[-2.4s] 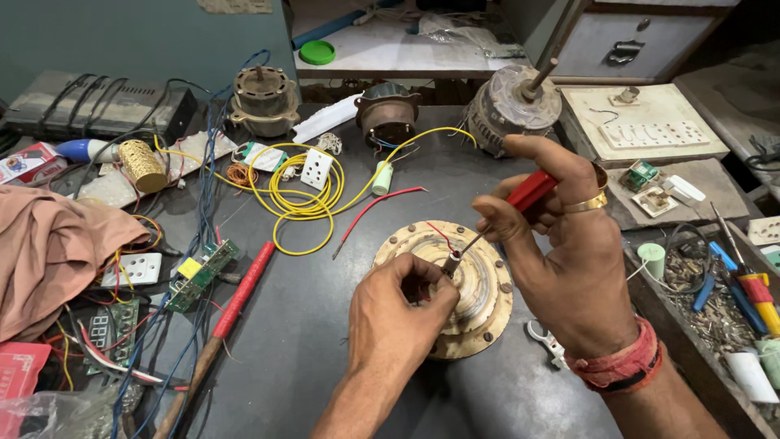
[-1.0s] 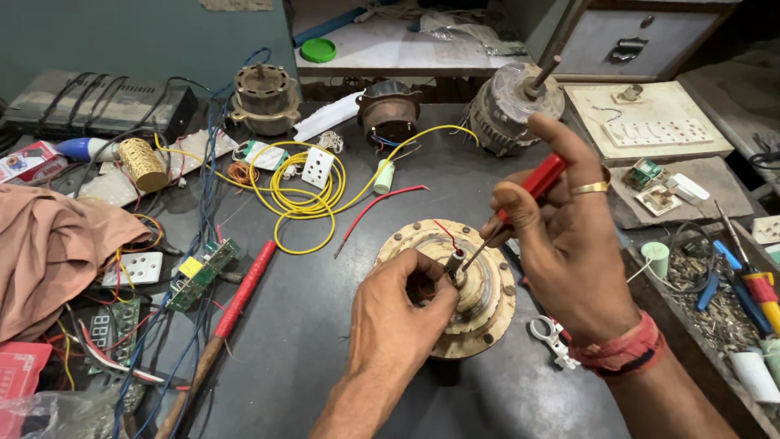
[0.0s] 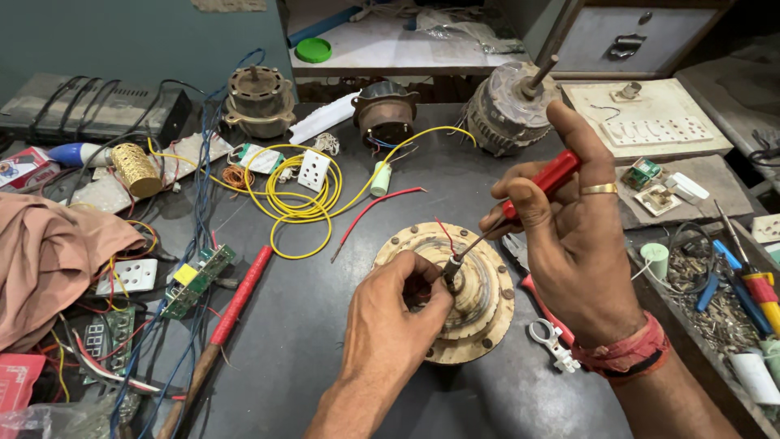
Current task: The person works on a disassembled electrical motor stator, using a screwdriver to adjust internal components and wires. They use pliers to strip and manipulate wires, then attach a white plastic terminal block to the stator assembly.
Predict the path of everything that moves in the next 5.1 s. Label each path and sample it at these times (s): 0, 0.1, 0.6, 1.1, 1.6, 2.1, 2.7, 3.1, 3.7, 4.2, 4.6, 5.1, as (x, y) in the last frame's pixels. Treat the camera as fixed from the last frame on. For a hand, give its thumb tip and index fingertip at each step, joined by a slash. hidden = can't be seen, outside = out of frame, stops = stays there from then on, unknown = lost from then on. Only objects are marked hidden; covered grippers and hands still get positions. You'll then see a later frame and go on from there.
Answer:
red-handled screwdriver: (531, 193) (529, 195) (513, 193) (519, 199) (510, 192) (517, 189) (498, 194) (494, 194) (497, 194) (499, 190) (498, 194) (492, 199)
left hand: (441, 285)/(431, 283) (444, 289)/(433, 285) (441, 287)/(427, 287) (442, 290)/(428, 287) (441, 288)/(427, 283) (441, 291)/(428, 284) (444, 291)/(426, 286) (441, 293)/(424, 283) (443, 286)/(435, 279) (404, 289)/(397, 282) (437, 292)/(431, 281) (426, 288)/(425, 285)
right hand: (516, 191)/(556, 112) (511, 193)/(548, 113) (484, 206)/(526, 124) (486, 218)/(525, 140) (485, 217)/(486, 184) (500, 214)/(493, 163) (480, 227)/(469, 208) (476, 231)/(469, 215) (478, 231)/(471, 217) (479, 229)/(471, 217) (480, 229)/(470, 216) (473, 234)/(466, 227)

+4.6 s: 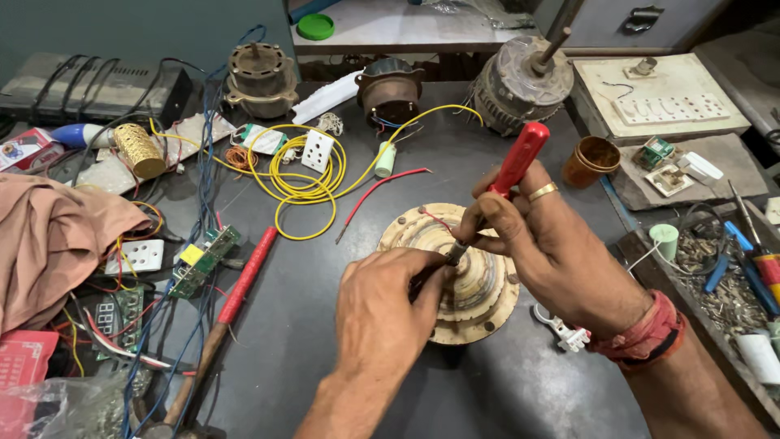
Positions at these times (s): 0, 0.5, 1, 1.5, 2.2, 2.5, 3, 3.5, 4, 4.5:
red-handled screwdriver: (509, 173) (504, 178) (490, 202) (513, 179) (510, 182) (507, 185) (503, 194) (473, 226) stops
left hand: (445, 274)/(439, 262) (434, 269)/(433, 266) (438, 267)/(428, 264) (443, 261)/(436, 256) (439, 268)/(433, 254) (442, 277)/(435, 254) (437, 273)/(435, 256) (441, 268)/(432, 262) (436, 268)/(426, 276) (428, 276)/(413, 278)
right hand: (491, 209)/(480, 197) (483, 214)/(475, 207) (479, 226)/(466, 220) (499, 207)/(484, 193) (494, 211)/(480, 208) (490, 215)/(474, 210) (483, 215)/(470, 208) (452, 241)/(448, 240) (455, 239)/(447, 242) (457, 237)/(452, 245)

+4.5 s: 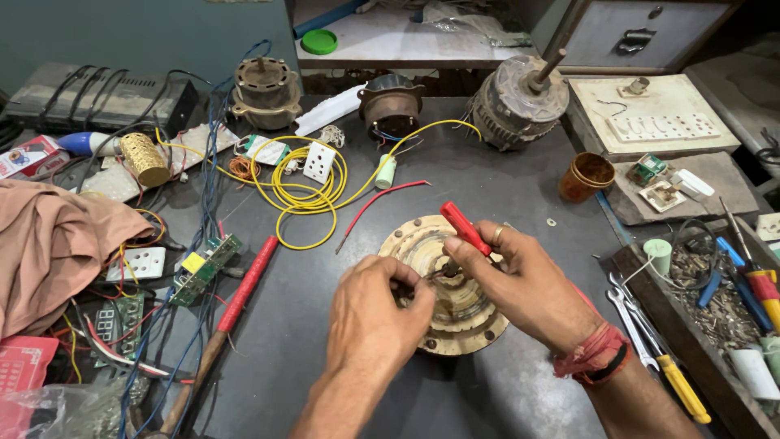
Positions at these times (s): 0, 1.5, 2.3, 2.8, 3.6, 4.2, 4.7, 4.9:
red-handled screwdriver: (473, 238) (475, 245) (484, 236) (486, 236) (481, 239) (487, 237) (504, 225) (511, 218)
left hand: (424, 287)/(410, 289) (431, 281)/(420, 277) (445, 281)/(435, 280) (449, 276)/(439, 263) (427, 272)/(422, 263) (436, 288)/(423, 270) (441, 300)/(430, 292) (461, 314)/(433, 284)
right hand: (453, 249)/(448, 257) (458, 261)/(450, 255) (464, 252)/(453, 245) (466, 250)/(456, 245) (460, 252)/(459, 256) (464, 251)/(453, 248) (485, 230)/(472, 242) (492, 225)/(477, 242)

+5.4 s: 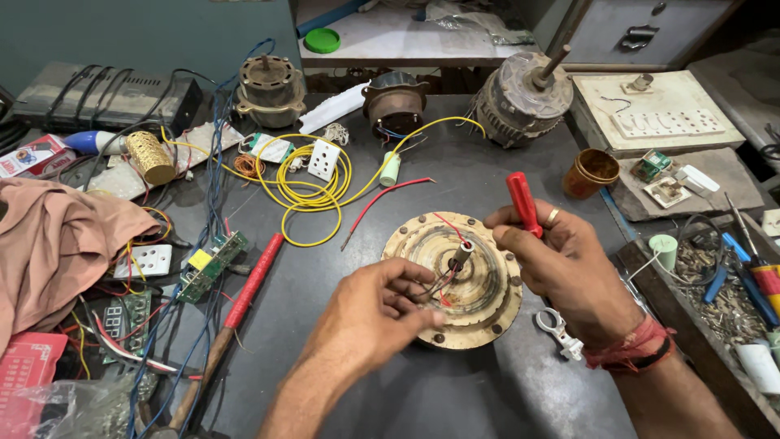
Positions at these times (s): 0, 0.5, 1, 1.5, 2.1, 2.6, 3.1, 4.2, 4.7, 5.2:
red-handled screwdriver: (529, 217) (522, 251) (489, 298) (515, 304) (565, 243) (574, 260) (590, 270) stops
left hand: (442, 321)/(434, 286) (419, 304)/(418, 283) (411, 289)/(411, 275) (441, 271)/(435, 237) (466, 274)/(456, 256) (450, 282)/(441, 266) (335, 240)/(329, 236) (431, 394)/(429, 391) (413, 272)/(444, 293) (416, 261)/(427, 258)
right hand: (503, 235)/(491, 231) (501, 287)/(492, 280) (470, 329)/(466, 320) (499, 340)/(495, 331) (560, 249)/(554, 253) (576, 276)/(585, 265) (683, 212)/(687, 215) (502, 346)/(473, 312) (498, 316)/(486, 303) (514, 274)/(501, 275)

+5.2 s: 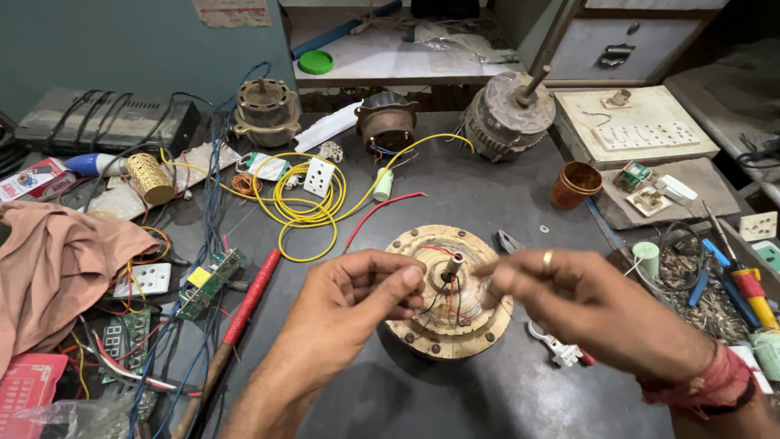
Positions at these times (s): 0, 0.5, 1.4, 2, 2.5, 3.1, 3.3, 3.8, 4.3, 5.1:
left hand: (407, 276)/(418, 272) (378, 242)/(385, 237) (444, 273)/(448, 272) (439, 265)/(433, 261) (434, 267)/(435, 275) (433, 272)/(428, 271) (444, 276)/(442, 264) (439, 285)/(434, 272) (450, 285)/(439, 274) (452, 245)/(441, 239)
right hand: (502, 286)/(491, 287) (507, 274)/(486, 256) (457, 307)/(436, 301) (461, 281)/(443, 297) (461, 293)/(451, 282) (455, 296)/(462, 284) (464, 295)/(458, 291) (455, 300)/(446, 299) (457, 323)/(458, 281) (488, 278)/(483, 263)

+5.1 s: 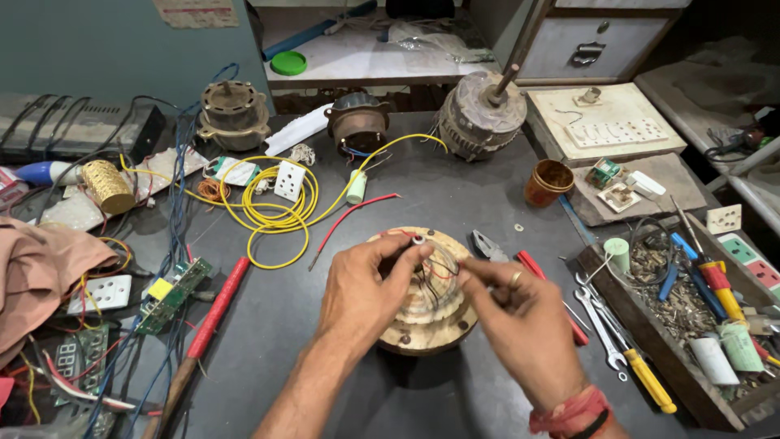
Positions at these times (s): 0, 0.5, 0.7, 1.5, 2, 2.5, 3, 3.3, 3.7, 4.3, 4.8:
left hand: (424, 246)/(414, 241) (418, 229)/(407, 225) (418, 226)/(408, 223) (429, 267)/(416, 245) (426, 272)/(416, 244) stops
right hand: (463, 278)/(458, 264) (429, 260)/(439, 253) (425, 261)/(433, 264) (436, 297)/(442, 298) (446, 286)/(440, 290) (437, 280)/(426, 286) (456, 282)/(454, 279) (454, 280)/(451, 272) (455, 270)/(449, 258) (456, 269)/(447, 260) (450, 262)/(443, 247)

